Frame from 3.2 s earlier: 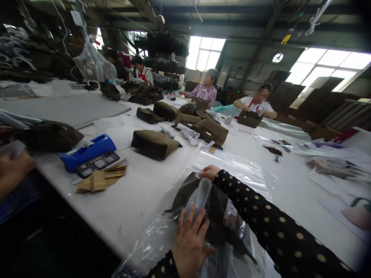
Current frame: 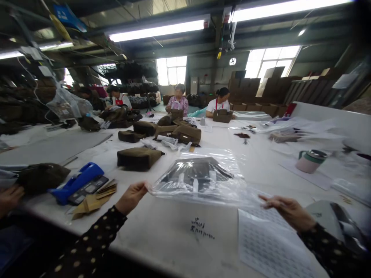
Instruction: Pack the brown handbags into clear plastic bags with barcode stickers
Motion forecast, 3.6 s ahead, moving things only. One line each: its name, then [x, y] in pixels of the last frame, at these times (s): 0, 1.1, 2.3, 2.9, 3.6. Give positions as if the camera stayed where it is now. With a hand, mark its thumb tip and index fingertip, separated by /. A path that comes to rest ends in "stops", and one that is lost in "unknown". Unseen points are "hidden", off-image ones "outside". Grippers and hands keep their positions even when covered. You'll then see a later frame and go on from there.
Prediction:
brown handbag in clear plastic bag: [196, 176] [204, 202] [203, 193] [199, 195] [201, 197]
left hand: [151, 194]/[152, 200] [193, 200]/[191, 201] [198, 208]/[196, 193] [195, 210]/[187, 196] [196, 227]/[196, 215]
right hand: [270, 201]/[267, 206] [194, 258]/[189, 266] outside [207, 206]/[213, 207] [250, 223]/[238, 223]

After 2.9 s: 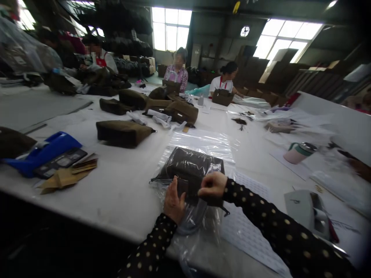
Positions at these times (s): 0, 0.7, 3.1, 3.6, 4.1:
brown handbag in clear plastic bag: [190, 179] [192, 181] hidden [181, 185] [183, 192]
left hand: [184, 193]/[177, 180] [183, 211]/[184, 199] unknown
right hand: [198, 192]/[204, 193] [238, 209]/[227, 209] [344, 234]/[362, 240] [330, 247]/[337, 259] [173, 197]/[178, 194]

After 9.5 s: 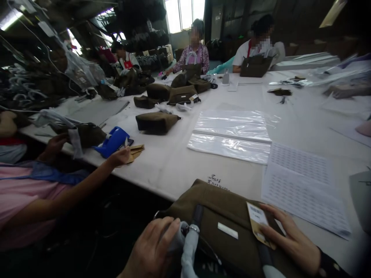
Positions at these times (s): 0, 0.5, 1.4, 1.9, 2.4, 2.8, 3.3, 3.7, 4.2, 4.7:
brown handbag with wrapped handles: [223, 232] [234, 233] [228, 178] [226, 165] [229, 162] [230, 165] [223, 172] [229, 169] [225, 167] [227, 150]
left hand: [166, 245]/[176, 224] [186, 196]/[200, 192] [192, 174]/[190, 160] [208, 151]/[208, 151] [208, 158]/[210, 158] [212, 159]/[212, 161] [169, 155]/[164, 148] [208, 169]/[210, 155] [211, 173]/[210, 156] [213, 147]/[213, 143]
right hand: [263, 225]/[259, 207] [272, 230]/[274, 223] [250, 187]/[268, 174] [241, 183]/[248, 169] [242, 184]/[249, 169] [240, 184]/[249, 169] [241, 183]/[249, 169] [240, 180]/[244, 167] [228, 178]/[231, 164] [244, 160]/[243, 147]

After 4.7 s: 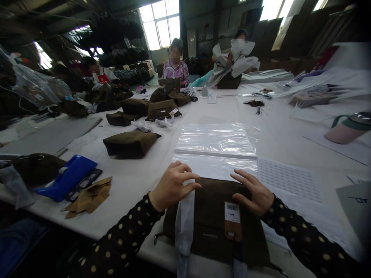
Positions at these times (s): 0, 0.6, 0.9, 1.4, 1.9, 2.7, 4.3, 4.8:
brown handbag with wrapped handles: [212, 220] [209, 211] [213, 219] [209, 190] [209, 190] [209, 190] [209, 216] [214, 231]
clear plastic bag: [217, 148] [217, 148] [217, 148] [217, 148] [215, 147] [215, 138] [211, 197] [216, 197]
left hand: [196, 185]/[197, 178] [188, 165]/[188, 169] [117, 231]/[110, 230] [185, 166]/[184, 165] [196, 148]/[192, 152] [188, 141]/[180, 142] [153, 220]/[163, 211] unknown
right hand: [237, 195]/[233, 177] [227, 198]/[224, 181] [229, 200]/[225, 183] [232, 170]/[227, 165] [232, 161]/[231, 164] [230, 151]/[239, 146] unknown

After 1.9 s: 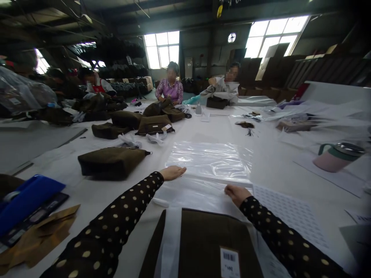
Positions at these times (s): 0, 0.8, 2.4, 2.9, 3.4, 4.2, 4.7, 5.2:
brown handbag with wrapped handles: [200, 247] [200, 247] [200, 274] outside outside outside outside [198, 218]
clear plastic bag: [208, 170] [208, 162] [203, 236] [209, 240] [220, 247] [214, 248] [226, 263] outside
left hand: [186, 173]/[182, 177] [178, 166]/[169, 167] outside/[137, 267] unknown
right hand: [227, 189]/[226, 193] [225, 180]/[235, 175] unknown

